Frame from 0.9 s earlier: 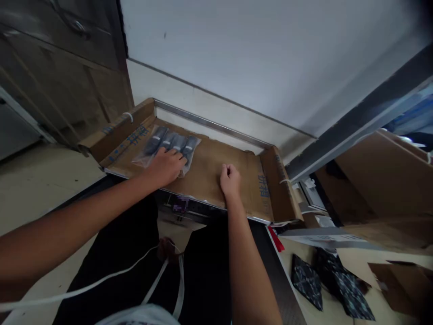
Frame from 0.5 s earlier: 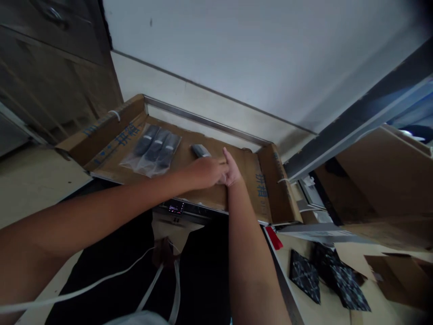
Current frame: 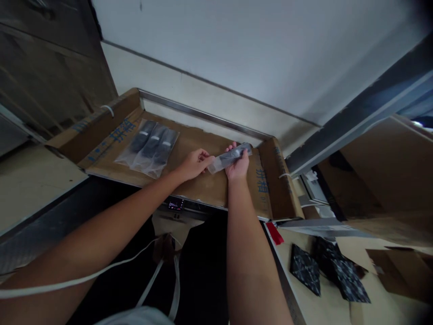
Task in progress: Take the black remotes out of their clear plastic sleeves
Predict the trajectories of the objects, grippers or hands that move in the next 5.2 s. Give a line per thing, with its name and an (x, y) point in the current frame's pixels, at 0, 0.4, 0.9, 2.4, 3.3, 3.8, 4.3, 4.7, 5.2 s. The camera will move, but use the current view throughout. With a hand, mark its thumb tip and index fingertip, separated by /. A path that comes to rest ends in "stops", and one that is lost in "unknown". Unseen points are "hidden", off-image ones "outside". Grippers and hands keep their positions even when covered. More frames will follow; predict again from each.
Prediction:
black remote control: (233, 155) (228, 159) (222, 127) (191, 143) (196, 144) (193, 144) (194, 146) stops
clear plastic sleeve: (229, 158) (225, 161) (215, 140) (243, 180) (244, 175) (241, 169) (247, 163) (248, 163) (256, 174)
left hand: (213, 157)/(210, 158) (212, 170)/(214, 166) (201, 169)/(209, 161) (204, 156)/(201, 154) (203, 157)/(202, 155) (204, 158)/(202, 156) (203, 156)/(201, 155) stops
right hand: (246, 148)/(235, 144) (250, 143)/(236, 144) (248, 104)/(237, 103) unknown

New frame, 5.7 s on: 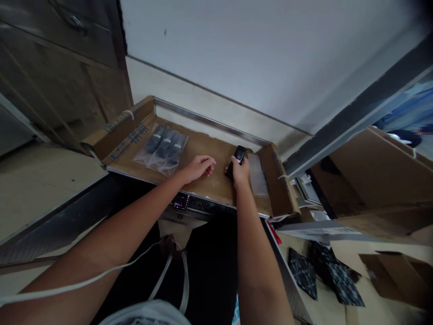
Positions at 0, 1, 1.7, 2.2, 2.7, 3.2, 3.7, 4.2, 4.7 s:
black remote control: (237, 160) (250, 167) stops
black remote control: (175, 150) (175, 150) (192, 167) (198, 157) (210, 153) (226, 150) (224, 154) (223, 161) (228, 161)
clear plastic sleeve: (173, 154) (173, 154) (189, 173) (200, 168) (210, 162) (227, 153) (230, 148) (254, 136) (217, 159)
left hand: (215, 161)/(216, 166) (216, 165)/(215, 169) (204, 161)/(196, 152) (199, 140)/(194, 141) (205, 126)/(203, 139) (241, 121)/(230, 133) (246, 125)/(239, 128) (264, 98)/(252, 105) (194, 127)/(192, 135)
right hand: (233, 156)/(235, 157) (234, 169)/(232, 169) (226, 169)/(227, 175) (201, 163)/(201, 164) (206, 165)/(207, 164) (207, 164)/(212, 160) (208, 164)/(212, 159) (210, 164)/(216, 158) unknown

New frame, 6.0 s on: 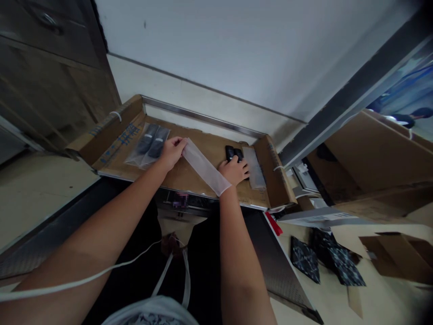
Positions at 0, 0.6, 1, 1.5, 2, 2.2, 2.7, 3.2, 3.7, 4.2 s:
right hand: (229, 163)/(233, 160) (228, 163)/(235, 158) (228, 163)/(235, 158) (229, 163)/(236, 158) (228, 159)/(235, 157) (228, 155)/(231, 154) (231, 153)/(231, 152) (207, 176)/(208, 181) (221, 172)/(222, 178) (233, 170)/(237, 166)

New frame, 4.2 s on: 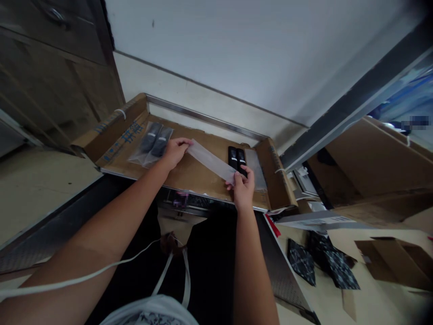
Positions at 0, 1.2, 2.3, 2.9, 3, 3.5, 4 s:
clear plastic sleeve: (212, 162) (217, 164) (255, 169) stops
left hand: (188, 144)/(193, 142) (186, 139)/(186, 137) (190, 142)/(190, 142) (197, 148)/(196, 151) stops
right hand: (236, 171)/(239, 167) (239, 178)/(240, 174) (241, 189)/(246, 185) unknown

